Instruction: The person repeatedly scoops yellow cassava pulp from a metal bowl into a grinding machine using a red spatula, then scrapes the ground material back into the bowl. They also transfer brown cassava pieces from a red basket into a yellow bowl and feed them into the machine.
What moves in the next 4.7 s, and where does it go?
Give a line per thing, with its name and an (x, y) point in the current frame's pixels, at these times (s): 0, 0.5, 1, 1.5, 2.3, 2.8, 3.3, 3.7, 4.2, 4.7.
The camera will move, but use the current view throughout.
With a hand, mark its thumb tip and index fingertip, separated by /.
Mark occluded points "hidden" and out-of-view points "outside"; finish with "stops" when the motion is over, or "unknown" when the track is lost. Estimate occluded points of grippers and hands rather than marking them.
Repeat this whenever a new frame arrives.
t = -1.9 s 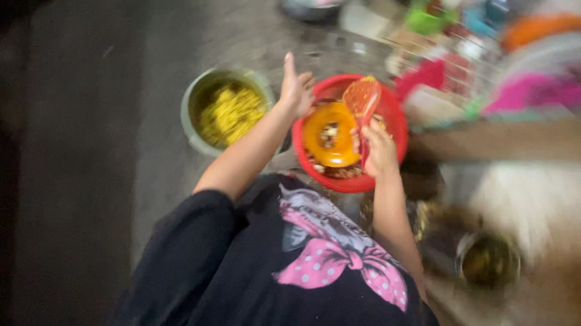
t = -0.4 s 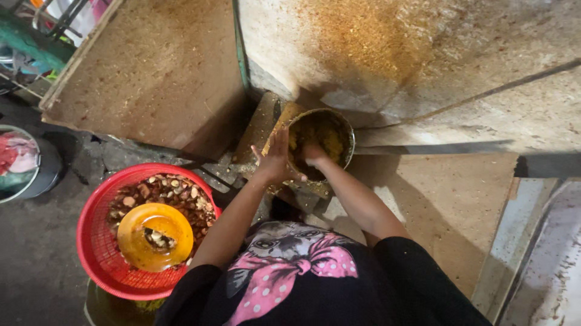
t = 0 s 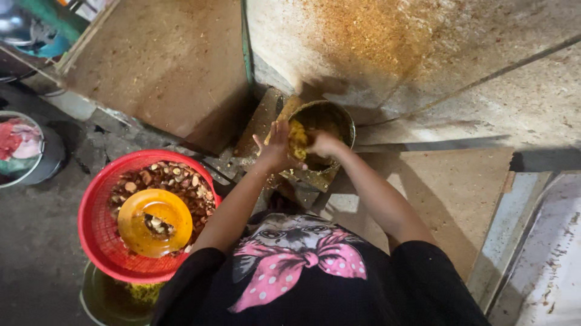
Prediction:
red plastic spatula: (308, 139) (324, 136) (323, 124) (200, 157) (82, 221) (282, 133) (337, 116) (356, 114) (340, 131) (324, 147)
left hand: (306, 171)/(284, 119) (306, 149)/(286, 118) (296, 136)/(310, 128) (187, 174)/(198, 159) (72, 274)/(94, 253) (191, 154)/(201, 145) (323, 174)/(298, 125) stops
right hand: (305, 152)/(305, 135) (322, 146)/(327, 136) (323, 138)/(319, 121) (209, 170)/(188, 158) (108, 228)/(99, 226) (291, 156)/(292, 145) (354, 120)/(357, 121) (340, 125)/(345, 123) (340, 148)/(341, 144) (331, 151)/(336, 148)

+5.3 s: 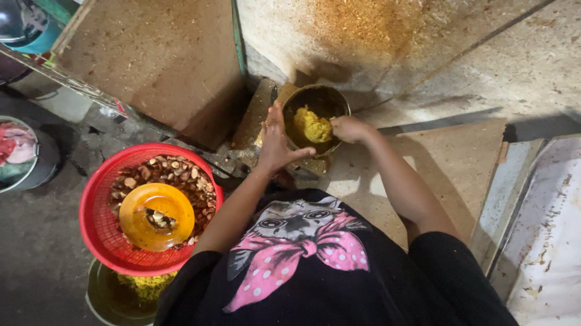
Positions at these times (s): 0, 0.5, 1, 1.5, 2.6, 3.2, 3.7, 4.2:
red plastic spatula: (327, 125) (333, 117) (258, 129) (107, 211) (318, 106) (334, 99) (357, 105) hidden
left hand: (313, 152)/(274, 104) (280, 105)/(280, 100) (163, 144)/(193, 121) outside/(50, 314) (169, 135)/(197, 117) (321, 144)/(299, 101) (325, 143)/(298, 100) (327, 146)/(302, 98)
right hand: (332, 129)/(328, 130) (345, 120)/(338, 119) (273, 124)/(270, 123) (131, 205)/(127, 199) (328, 127)/(322, 117) (340, 104)/(341, 108) (334, 120)/(332, 114) (331, 132)/(330, 127)

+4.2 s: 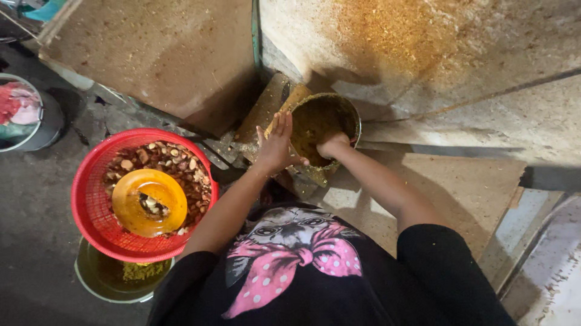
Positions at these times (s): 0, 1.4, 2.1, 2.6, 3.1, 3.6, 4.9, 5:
red plastic spatula: hidden (328, 132) (292, 133) (96, 211) (95, 201) (342, 131) hidden hidden
left hand: (307, 167)/(287, 112) (313, 157)/(285, 107) (227, 118)/(240, 103) (6, 308)/(24, 271) (23, 282)/(46, 250) (237, 137)/(244, 120) (353, 168)/(324, 112) (353, 169)/(324, 114)
right hand: (319, 147)/(320, 140) (334, 134)/(338, 138) (297, 133)/(313, 138) (114, 208)/(119, 199) (129, 208)/(127, 209) (343, 151)/(341, 150) (353, 121)/(354, 122) (357, 121)/(357, 122)

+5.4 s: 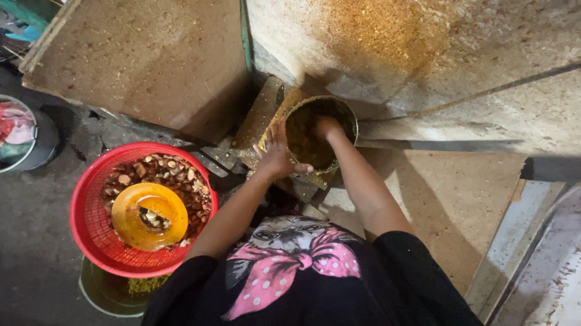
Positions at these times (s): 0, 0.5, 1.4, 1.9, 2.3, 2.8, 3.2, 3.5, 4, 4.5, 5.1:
red plastic spatula: hidden hidden (305, 141) (335, 122) (322, 113) (136, 185) (94, 233) (71, 233) (159, 166) (344, 117) (349, 112)
left hand: (312, 174)/(281, 120) (311, 175)/(281, 121) (311, 169)/(278, 116) (307, 155)/(270, 121) (279, 118)/(283, 108) (70, 211)/(101, 192) (18, 318)/(42, 285) (23, 294)/(45, 267) (102, 173)/(120, 159) (290, 155)/(273, 119) (321, 169)/(283, 120)
right hand: (310, 129)/(312, 126) (304, 135)/(306, 132) (302, 147)/(300, 142) (336, 132)/(333, 130) (327, 124)/(319, 115) (149, 186)/(155, 181) (119, 224)/(96, 217) (100, 238)/(80, 224) (186, 181)/(175, 173) (357, 139)/(353, 123) (333, 124)/(336, 125)

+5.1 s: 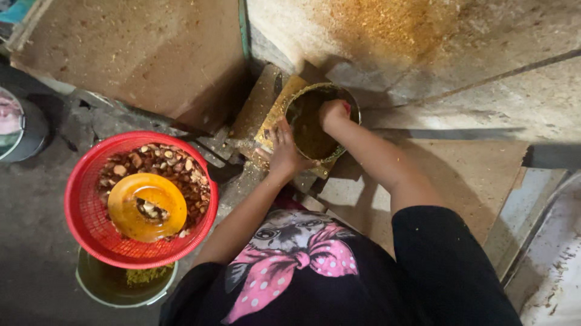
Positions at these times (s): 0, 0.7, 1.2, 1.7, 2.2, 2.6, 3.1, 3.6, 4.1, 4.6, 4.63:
red plastic spatula: (346, 108) hidden hidden (302, 124) (320, 115) (250, 133) (32, 250) (69, 212) (316, 121) (361, 104) (355, 104)
left hand: (319, 170)/(279, 121) (317, 169)/(278, 120) (316, 169)/(279, 121) (312, 168)/(272, 122) (269, 132)/(253, 103) (197, 143)/(180, 123) outside outside (211, 129)/(206, 114) (320, 137)/(299, 94) (322, 140)/(301, 97)
right hand: (330, 120)/(333, 121) (335, 136)/(328, 125) (297, 142)/(290, 134) (305, 132)/(300, 123) (325, 111)/(322, 122) (266, 137)/(260, 131) (78, 243)/(46, 229) (103, 214)/(97, 213) (317, 130)/(312, 132) (374, 126)/(369, 108) (368, 121)/(362, 108)

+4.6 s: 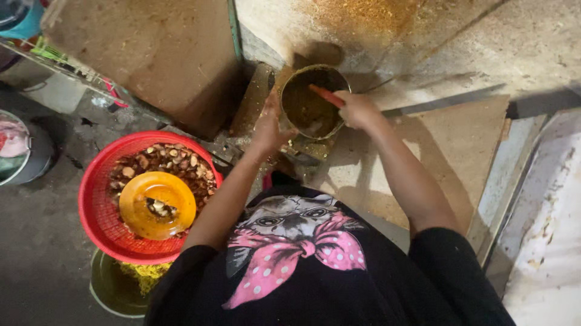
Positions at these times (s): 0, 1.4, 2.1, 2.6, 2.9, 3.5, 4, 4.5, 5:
red plastic spatula: (327, 95) hidden hidden hidden hidden (312, 115) (308, 126) (312, 117) (317, 107)
left hand: (295, 132)/(270, 92) (308, 147)/(281, 103) (308, 146)/(280, 102) (307, 147)/(278, 101) (306, 148)/(278, 102) (307, 147)/(276, 102) (309, 148)/(278, 100) stops
right hand: (340, 111)/(335, 99) (321, 104)/(327, 103) (322, 129)/(316, 126) (297, 130)/(295, 129) (297, 129)/(290, 126) (319, 116)/(311, 116) (308, 113)/(306, 110) (301, 113)/(300, 107) (306, 138)/(299, 129)

